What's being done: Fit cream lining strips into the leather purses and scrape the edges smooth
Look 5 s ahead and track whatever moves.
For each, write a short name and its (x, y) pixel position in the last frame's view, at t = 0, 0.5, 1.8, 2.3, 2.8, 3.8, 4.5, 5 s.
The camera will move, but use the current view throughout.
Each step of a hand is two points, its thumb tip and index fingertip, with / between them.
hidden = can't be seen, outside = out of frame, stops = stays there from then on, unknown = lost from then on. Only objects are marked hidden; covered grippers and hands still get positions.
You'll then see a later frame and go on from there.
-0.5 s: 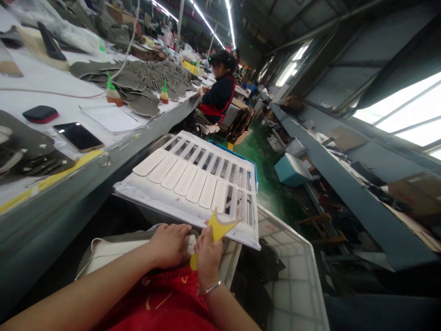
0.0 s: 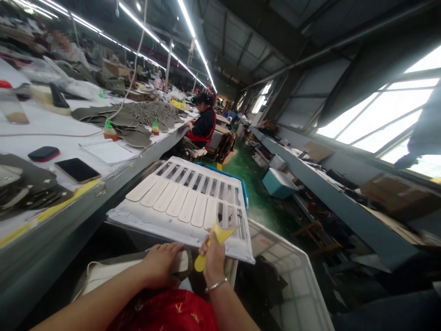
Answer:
yellow plastic scraper: (216, 238) hidden (100, 246) (105, 249) (111, 252) (177, 243) (126, 304) outside
olive leather purse with cream lining: (127, 269) (120, 271) (131, 262) (134, 264) (137, 265) (136, 264) (119, 287) (139, 275)
left hand: (177, 281)/(183, 244) (187, 271)/(185, 244) (56, 268)/(104, 260) unknown

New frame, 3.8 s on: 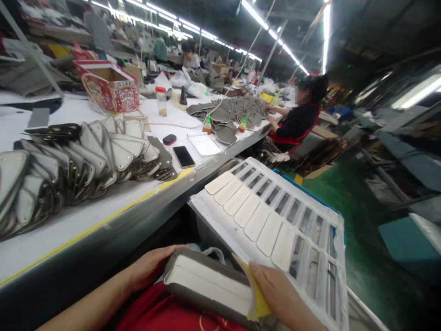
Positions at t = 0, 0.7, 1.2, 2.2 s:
yellow plastic scraper: (258, 296) outside outside outside
olive leather purse with cream lining: (210, 286) (193, 301) (212, 307) (212, 295)
left hand: (178, 246)/(191, 249) (172, 263)/(176, 258) (166, 253)/(186, 253) (166, 251)/(185, 249)
right hand: (252, 261)/(254, 288) outside/(200, 314) outside (153, 316)/(147, 328)

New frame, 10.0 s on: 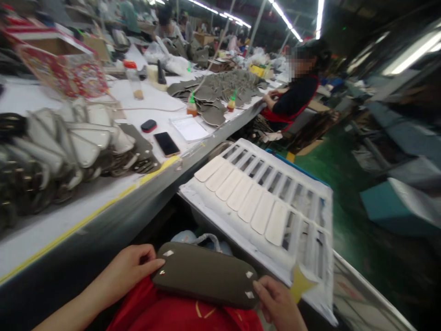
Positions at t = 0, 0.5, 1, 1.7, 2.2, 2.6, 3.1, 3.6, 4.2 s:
olive oval leather panel with metal studs: (205, 275) (196, 270) (199, 271) (203, 271) (203, 268) (200, 266) (195, 272) (201, 272) (183, 266)
left hand: (161, 260)/(147, 273) (226, 301)/(240, 268) (238, 298)/(250, 272) (242, 297)/(251, 270) (238, 295)/(251, 268) (236, 296)/(250, 269) (245, 309)/(253, 282) (152, 257)/(146, 264) (158, 256)/(147, 266)
right hand: (250, 279)/(254, 296) (254, 288)/(257, 298) (257, 291)/(260, 302) (258, 291)/(261, 302) (258, 291)/(261, 301) (256, 290)/(260, 299) (256, 288)/(258, 298) (245, 275)/(252, 252) (168, 299)/(182, 243)

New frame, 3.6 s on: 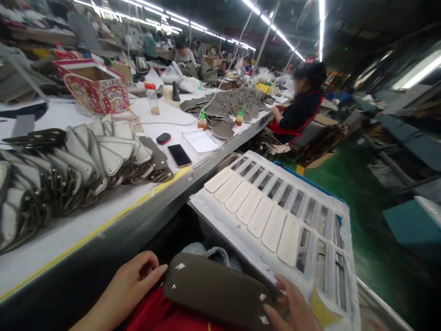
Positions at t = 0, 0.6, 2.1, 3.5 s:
olive oval leather panel with metal studs: (216, 290) (198, 280) (214, 274) (224, 300)
left hand: (170, 268)/(162, 275) (174, 268)/(163, 277) (175, 265)/(160, 271) (199, 321)/(218, 269)
right hand: (263, 298)/(270, 272) (183, 316)/(197, 256) (166, 291)/(181, 248) outside/(237, 274)

